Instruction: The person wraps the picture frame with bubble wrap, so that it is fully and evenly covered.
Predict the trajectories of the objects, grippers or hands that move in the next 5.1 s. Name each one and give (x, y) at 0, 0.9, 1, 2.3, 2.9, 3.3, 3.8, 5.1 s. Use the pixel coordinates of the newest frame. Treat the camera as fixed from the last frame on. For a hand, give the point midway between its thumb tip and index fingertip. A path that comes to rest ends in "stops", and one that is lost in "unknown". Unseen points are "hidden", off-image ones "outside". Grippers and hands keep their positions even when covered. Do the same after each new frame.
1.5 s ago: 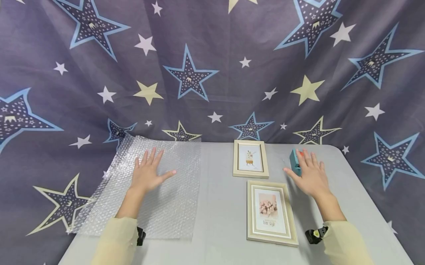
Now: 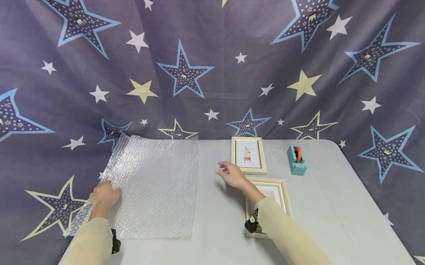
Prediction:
clear bubble wrap sheet: (149, 187) (150, 188) (150, 188) (173, 176) (172, 178) stops
left hand: (110, 186) (110, 183) (110, 183) (130, 159) (136, 158) (135, 164) (130, 172) (131, 171)
right hand: (213, 166) (192, 171) (191, 170) (208, 180) (207, 181) (208, 179) (210, 173) (213, 173)

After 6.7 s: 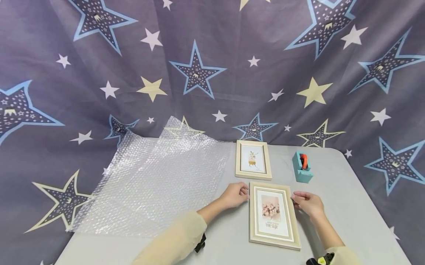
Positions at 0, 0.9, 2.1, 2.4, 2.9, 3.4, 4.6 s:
cream picture frame with pink flower print: (272, 214) (272, 210) (255, 189) (240, 183) (214, 177) (188, 172) (180, 172)
left hand: (244, 192) (246, 192) (227, 179) (213, 174) (187, 170) (163, 164) (156, 167)
right hand: (289, 195) (288, 200) (270, 179) (254, 173) (228, 168) (205, 164) (193, 166)

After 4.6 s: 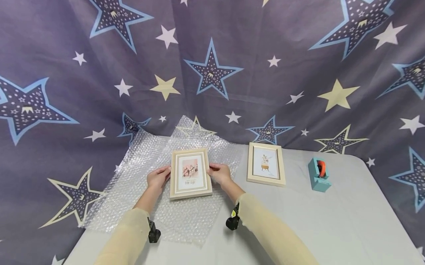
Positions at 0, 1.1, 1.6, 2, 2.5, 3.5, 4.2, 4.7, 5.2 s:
left hand: (167, 167) (167, 178) (167, 179) (167, 178) (167, 179) (168, 184) stops
right hand: (204, 167) (206, 178) (204, 180) (205, 180) (212, 186) (210, 209) (209, 191) (209, 182) (209, 183)

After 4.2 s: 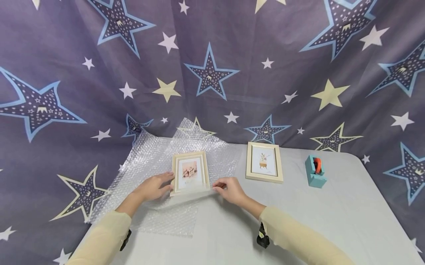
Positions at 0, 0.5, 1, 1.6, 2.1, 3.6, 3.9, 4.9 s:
left hand: (169, 180) (171, 178) (171, 182) (170, 182) (170, 180) (177, 139) (183, 138) (183, 178)
right hand: (209, 187) (208, 179) (209, 181) (196, 180) stops

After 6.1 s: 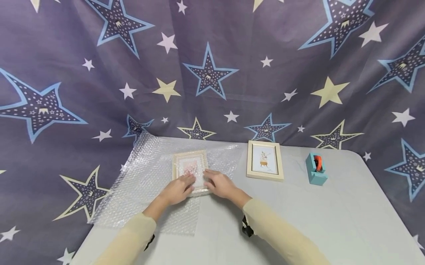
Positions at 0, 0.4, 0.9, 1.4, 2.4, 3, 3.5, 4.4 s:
left hand: (190, 181) (191, 181) (190, 182) (190, 182) (192, 178) (201, 168) (203, 167) (193, 173)
right hand: (200, 177) (228, 158) (232, 163) (225, 165) (226, 163) (226, 164) (218, 159) (210, 159)

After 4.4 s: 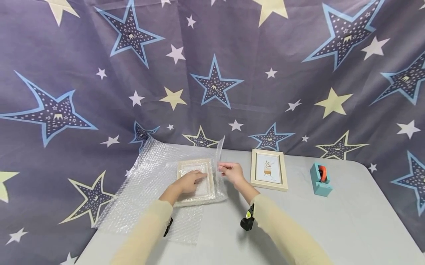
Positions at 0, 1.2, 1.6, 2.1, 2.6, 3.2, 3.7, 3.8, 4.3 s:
right hand: (214, 165) (196, 179) (197, 181) (199, 181) (212, 180) (204, 185) (204, 186) (204, 184) (195, 186)

